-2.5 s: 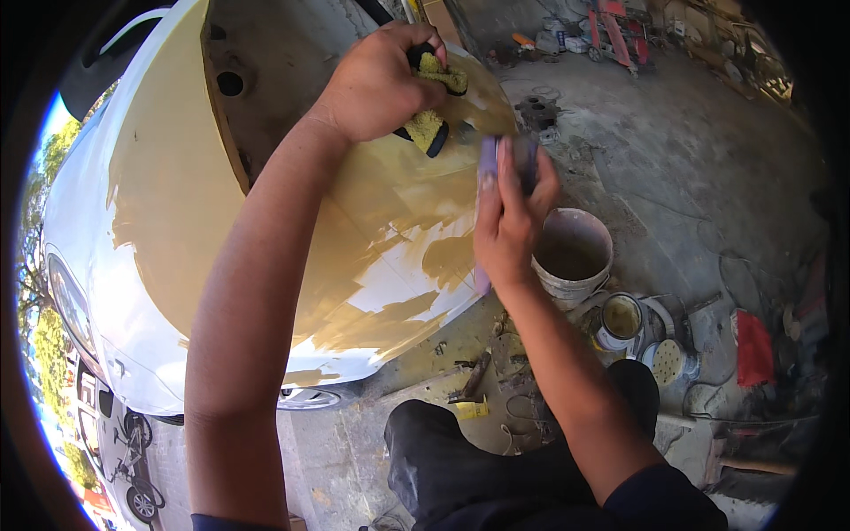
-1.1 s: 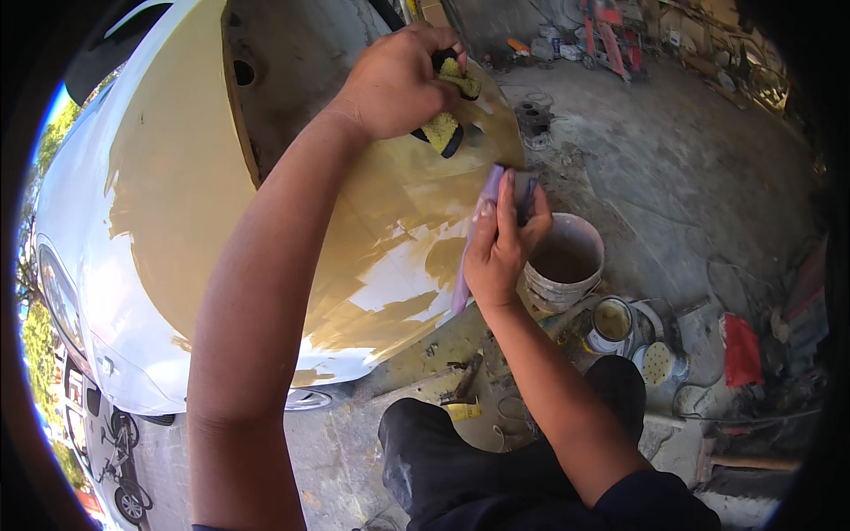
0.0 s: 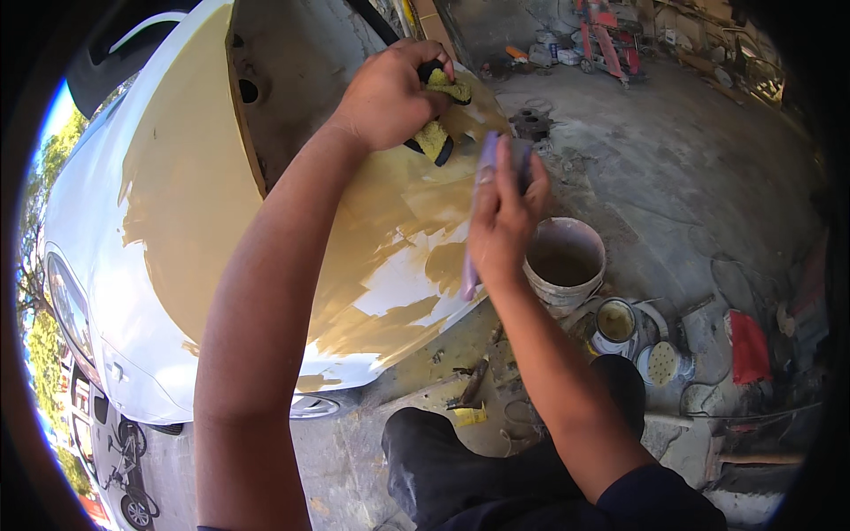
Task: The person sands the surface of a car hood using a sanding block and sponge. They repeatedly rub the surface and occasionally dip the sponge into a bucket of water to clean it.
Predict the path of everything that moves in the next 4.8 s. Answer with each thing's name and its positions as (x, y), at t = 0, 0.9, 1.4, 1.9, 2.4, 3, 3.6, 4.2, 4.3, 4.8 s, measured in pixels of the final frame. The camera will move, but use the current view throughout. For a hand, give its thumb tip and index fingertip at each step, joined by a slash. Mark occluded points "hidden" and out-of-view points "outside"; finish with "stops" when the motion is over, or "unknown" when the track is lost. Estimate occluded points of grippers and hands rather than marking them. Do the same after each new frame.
purple sanding block: (483, 210) (469, 234) (508, 198) (508, 186) (484, 218) (518, 174) (505, 208) (512, 167) (501, 206) (508, 185)
right hand: (473, 195)/(483, 153) (482, 190)/(493, 154) (503, 162)/(513, 133) (501, 163)/(505, 130) (498, 171)/(501, 134) (512, 145)/(513, 123) (514, 155)/(514, 127) (505, 136)/(501, 118) (508, 143)/(507, 119) (506, 137)/(508, 116)

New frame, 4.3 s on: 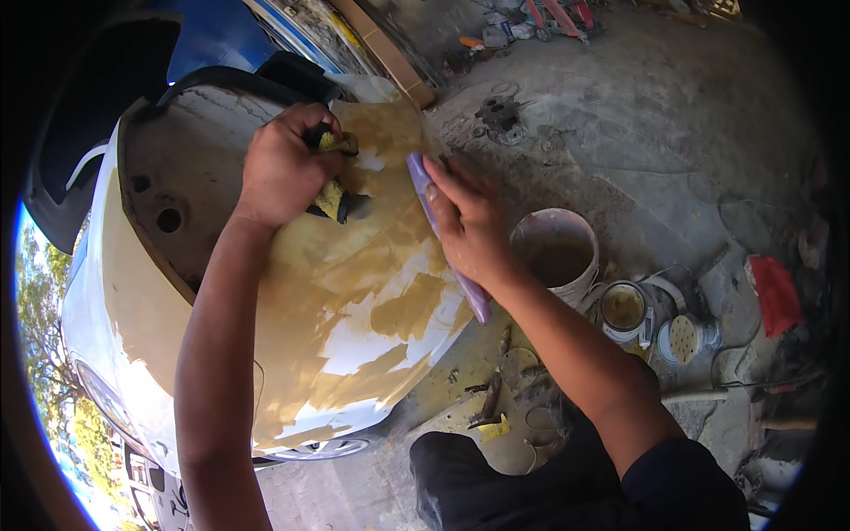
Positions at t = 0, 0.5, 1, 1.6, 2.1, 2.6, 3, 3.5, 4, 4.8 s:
purple sanding block: (445, 238) (448, 212) (452, 180) (457, 216) (459, 183) (459, 199) (445, 233) (447, 222) (453, 196) (457, 241)
right hand: (433, 168)/(425, 142) (431, 161)/(427, 137) (436, 147)/(429, 128) (439, 161)/(433, 135) (442, 155)/(437, 135) (441, 155)/(435, 136) (432, 171)/(426, 141) (433, 174)/(428, 146) (438, 166)/(432, 142) (444, 180)/(438, 153)

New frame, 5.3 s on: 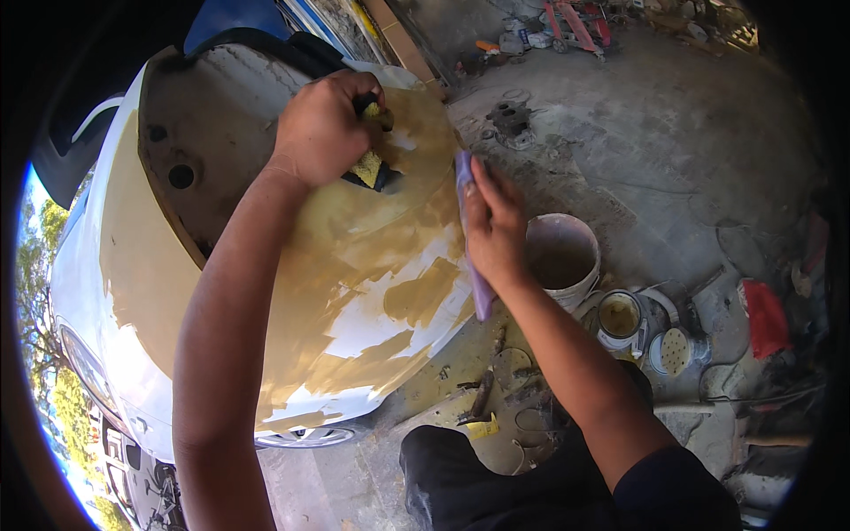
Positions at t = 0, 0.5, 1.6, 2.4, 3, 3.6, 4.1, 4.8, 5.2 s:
purple sanding block: (471, 235) (480, 198) (480, 195) (459, 260) (457, 217) (456, 234) (455, 254) (446, 256) (469, 243)
left hand: (370, 129)/(371, 104) (366, 128)/(369, 104) (366, 128)/(370, 103) (367, 127)/(370, 102) (370, 126)/(372, 102) (378, 121)/(375, 100) (382, 119)/(382, 91) (383, 120)/(383, 92) (385, 120)/(379, 101)
right hand: (467, 185)/(468, 156) (469, 166)/(469, 145) (476, 160)/(476, 139) (464, 202)/(472, 168) (453, 184)/(457, 152) (455, 183)/(458, 147) (448, 199)/(456, 159) (434, 195)/(438, 156) (465, 192)/(475, 159)

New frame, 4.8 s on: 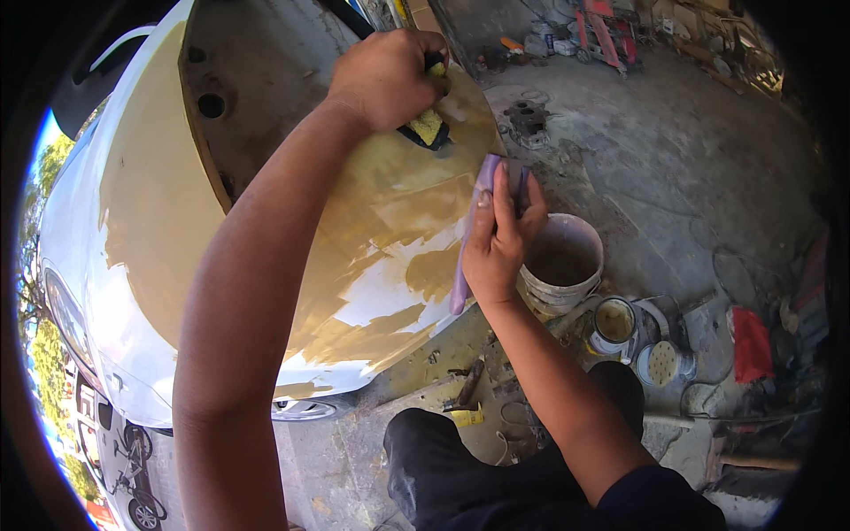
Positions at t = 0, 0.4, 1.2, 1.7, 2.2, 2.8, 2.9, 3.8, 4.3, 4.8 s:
purple sanding block: (478, 231) (495, 224) (488, 224) (497, 249) (504, 246) (475, 241) (507, 241) (494, 236) (489, 247) (510, 223)
yellow and black sponge cloth: (429, 105) (428, 104) (415, 106) (416, 109) (413, 113) (413, 110) (416, 108) (434, 104) (409, 99) (395, 104)
left hand: (434, 88)/(436, 62) (436, 89)/(432, 70) (419, 88)/(421, 65) (436, 97)/(432, 69) (433, 96)/(422, 79) (436, 89)/(426, 76) (436, 91)/(425, 77) (445, 90)/(452, 54) (437, 88)/(440, 44) (419, 91)/(424, 50)
right hand: (474, 170)/(487, 132) (498, 174)/(513, 144) (501, 192)/(517, 168) (500, 211)/(516, 185) (504, 205)/(520, 184) (501, 207)/(521, 184) (517, 203)/(529, 186) (514, 199)/(527, 180) (503, 211)/(516, 188) (506, 200)/(511, 180)

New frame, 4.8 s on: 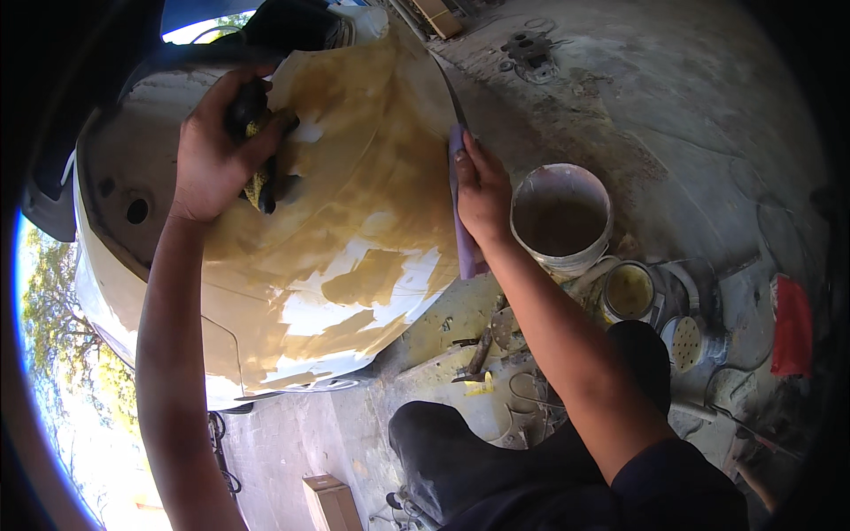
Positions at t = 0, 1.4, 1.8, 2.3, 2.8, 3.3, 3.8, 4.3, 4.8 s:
purple sanding block: (464, 203) (445, 222) (437, 218) (465, 187) (464, 203) (474, 212) (475, 189) (542, 249) (601, 258)
yellow and black sponge cloth: (259, 146) (263, 159) (263, 160) (260, 156) (260, 156) (261, 158) (260, 157) (309, 165) (558, 245)
left hand: (278, 119)/(269, 71) (263, 124)/(266, 103) (268, 119)/(268, 99) (267, 119)/(266, 98) (267, 119)/(265, 96) (266, 117)/(265, 95) (267, 118)/(265, 96) (320, 121)/(320, 92) (560, 218)/(553, 199)
right hand: (456, 177)/(458, 151) (449, 163)/(451, 138) (441, 158)/(445, 131) (455, 150)/(458, 127) (459, 155)/(460, 134) (468, 159)/(468, 140) (470, 159)/(470, 141) (544, 209)/(538, 196) (617, 218)/(594, 218)

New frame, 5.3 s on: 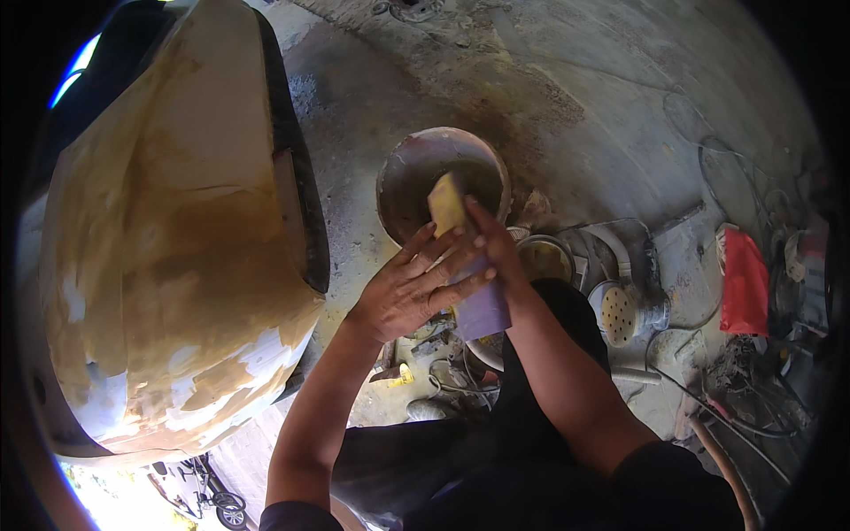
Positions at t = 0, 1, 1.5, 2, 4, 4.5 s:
purple sanding block: (469, 259) (405, 267) (409, 267) (412, 277) (500, 221) (498, 213)
left hand: (442, 283)/(481, 263) (410, 250)/(409, 235) (383, 242)/(397, 230) (386, 257)/(395, 241) (472, 249)/(468, 242) (372, 241)/(389, 197)
right hand: (475, 199)/(449, 210) (416, 245)/(405, 230) (415, 248)/(397, 231) (408, 262)/(397, 239) (533, 177)/(497, 174) (525, 171)/(492, 171)

